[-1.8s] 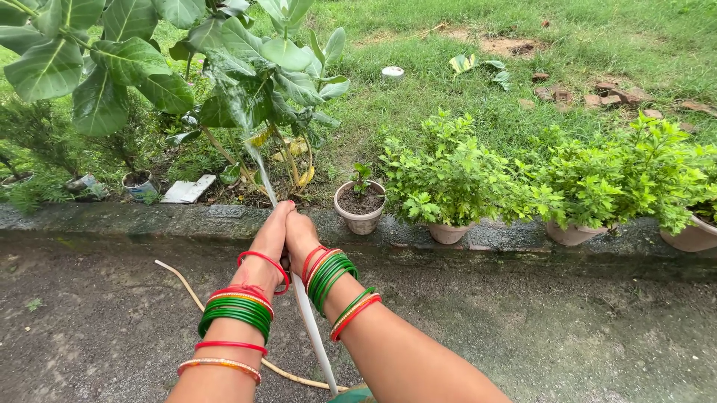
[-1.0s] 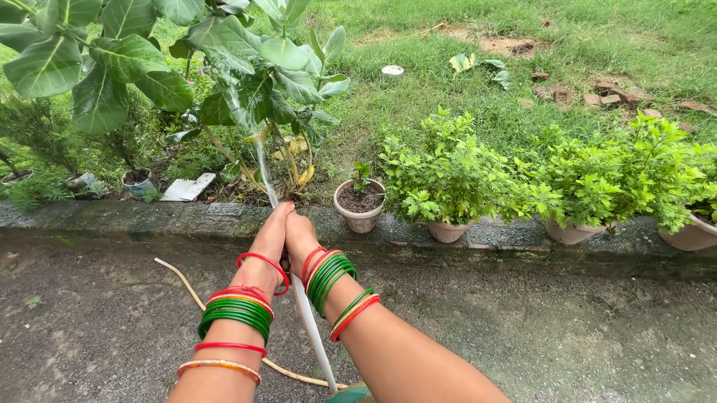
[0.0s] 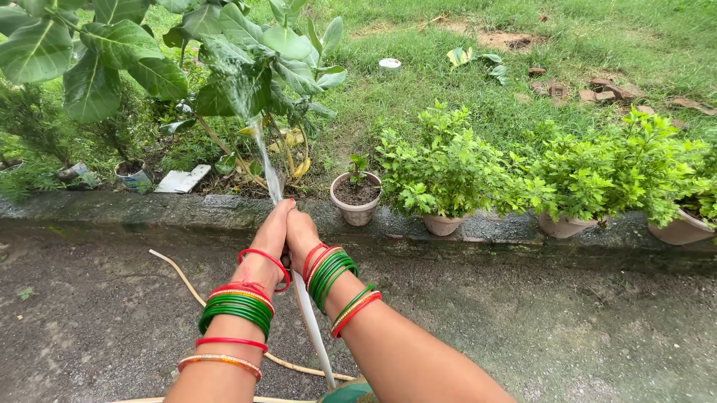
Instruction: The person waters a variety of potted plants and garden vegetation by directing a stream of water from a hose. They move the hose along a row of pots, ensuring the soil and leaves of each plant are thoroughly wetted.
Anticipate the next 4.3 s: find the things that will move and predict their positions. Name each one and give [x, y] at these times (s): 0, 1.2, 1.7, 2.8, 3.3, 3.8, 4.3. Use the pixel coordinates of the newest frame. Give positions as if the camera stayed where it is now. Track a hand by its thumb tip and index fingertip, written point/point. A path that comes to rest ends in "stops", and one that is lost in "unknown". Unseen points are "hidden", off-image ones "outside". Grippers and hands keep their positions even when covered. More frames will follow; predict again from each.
white garden hose: [309, 313] [318, 313] [314, 305] [316, 300] stops
left hand: [290, 198]/[298, 217] [302, 201]/[307, 223] [295, 194]/[301, 216] [297, 192]/[302, 213] [298, 191]/[303, 215] [303, 189]/[305, 214] [306, 193]/[307, 217]
right hand: [287, 207]/[280, 225] [299, 211]/[294, 229] [291, 203]/[284, 221] [295, 204]/[287, 218] [296, 205]/[287, 218] [300, 202]/[291, 215] [301, 204]/[294, 217]

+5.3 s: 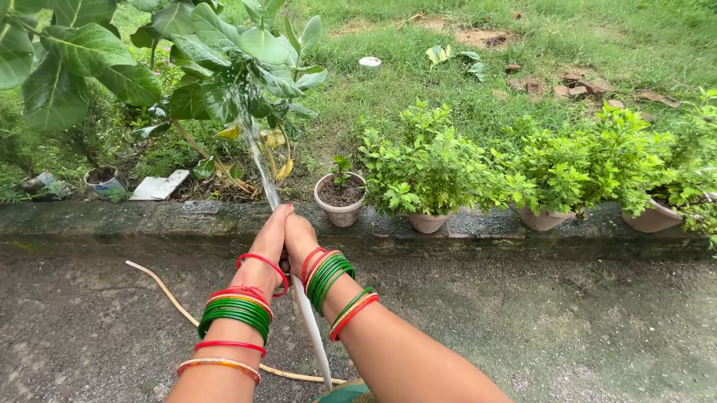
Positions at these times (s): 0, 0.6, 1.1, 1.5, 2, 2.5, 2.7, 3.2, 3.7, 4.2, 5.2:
white garden hose: [308, 316] [258, 319] [247, 310] [264, 313] [251, 332] [288, 329] [296, 330] [299, 326] [289, 322] [279, 327] [275, 330]
left hand: [288, 204]/[293, 228] [223, 206]/[230, 230] [201, 183]/[220, 192] [199, 165]/[215, 171] [216, 178]/[243, 197] [230, 187]/[246, 196] [237, 190]/[251, 196] [245, 185]/[257, 193] [240, 184]/[250, 192] stops
right hand: [287, 213]/[278, 229] [224, 215]/[217, 234] [215, 190]/[213, 206] [226, 173]/[230, 191] [240, 181]/[240, 208] [267, 225]/[270, 214] [262, 214]/[268, 213] [263, 201]/[271, 208] [266, 203]/[273, 207] [263, 210]/[272, 210] [263, 201]/[272, 207]

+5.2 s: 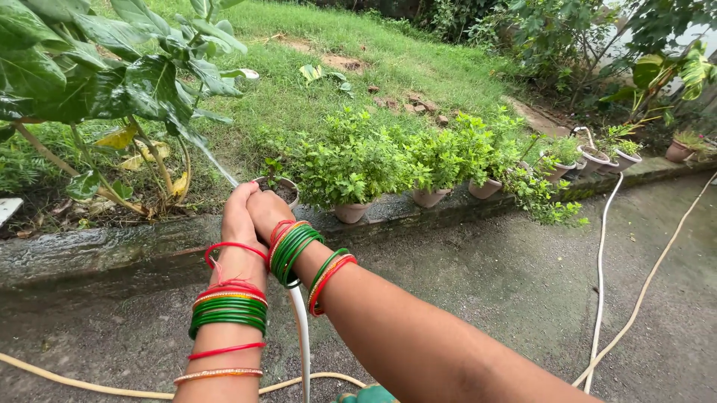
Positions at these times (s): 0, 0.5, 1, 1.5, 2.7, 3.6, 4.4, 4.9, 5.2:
white garden hose: [301, 320] [303, 327] [307, 333] [311, 336] [310, 337] [309, 335] [309, 326] stops
left hand: [250, 182]/[259, 188] [251, 190]/[258, 196] [257, 195]/[266, 201] [259, 199]/[268, 204] [259, 201]/[267, 206] [259, 200]/[269, 206] [259, 193]/[268, 200] stops
right hand: [251, 199]/[253, 206] [253, 202]/[253, 214] [257, 211]/[257, 217] [259, 210]/[257, 220] [258, 208]/[256, 219] [259, 207]/[256, 218] [263, 204]/[267, 213] stops

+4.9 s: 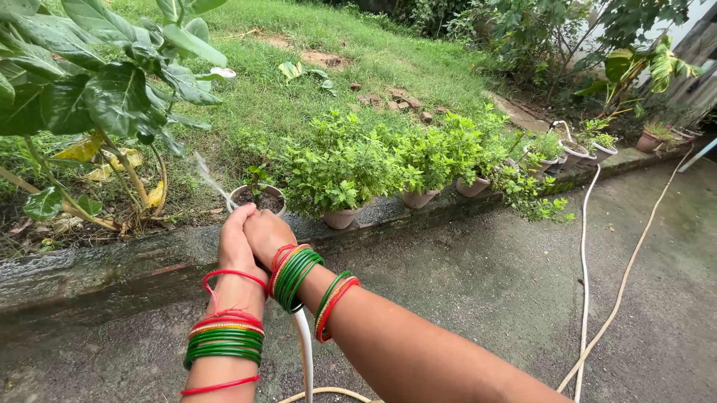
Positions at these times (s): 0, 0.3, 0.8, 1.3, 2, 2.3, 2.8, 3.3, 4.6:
white garden hose: [305, 336] [304, 335] [303, 338] [304, 339] [304, 338] [305, 338] [305, 340] [316, 339] [312, 357]
left hand: [250, 204]/[259, 211] [249, 203]/[258, 210] [247, 206]/[256, 212] [244, 205]/[254, 212] [247, 205]/[256, 212] [250, 204]/[259, 211] [248, 206]/[258, 213] [253, 209]/[262, 215] [223, 226]/[238, 230]
right hand: [250, 219]/[255, 224] [251, 213]/[255, 225] [249, 214]/[253, 225] [247, 215]/[250, 227] [250, 214]/[253, 226] [251, 214]/[254, 228] [249, 220]/[253, 230] [251, 236]/[252, 233] [219, 247]/[221, 253]

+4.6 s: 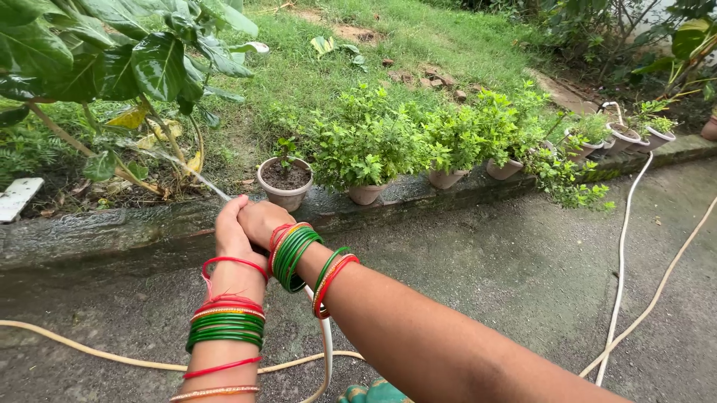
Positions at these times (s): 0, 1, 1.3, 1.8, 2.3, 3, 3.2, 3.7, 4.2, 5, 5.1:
white garden hose: [325, 325] [320, 326] [320, 327] [320, 327] [325, 327] [402, 355] [414, 347] [450, 333] [481, 300] [524, 256] [525, 254]
left hand: [244, 194]/[258, 199] [237, 194]/[247, 201] [239, 196]/[251, 202] [240, 196]/[253, 203] [262, 197]/[272, 205] [375, 223]/[381, 232] [385, 223]/[391, 232] [430, 216]/[434, 226] [512, 197]/[511, 210] [579, 172]/[579, 186] [578, 175]/[578, 188]
right hand: [241, 214]/[244, 221] [237, 204]/[242, 221] [238, 208]/[239, 222] [238, 207]/[241, 220] [260, 217]/[261, 221] [357, 246]/[356, 252] [365, 246]/[363, 258] [417, 224]/[407, 236] [497, 204]/[474, 219] [550, 179]/[529, 190] [547, 182]/[531, 188]

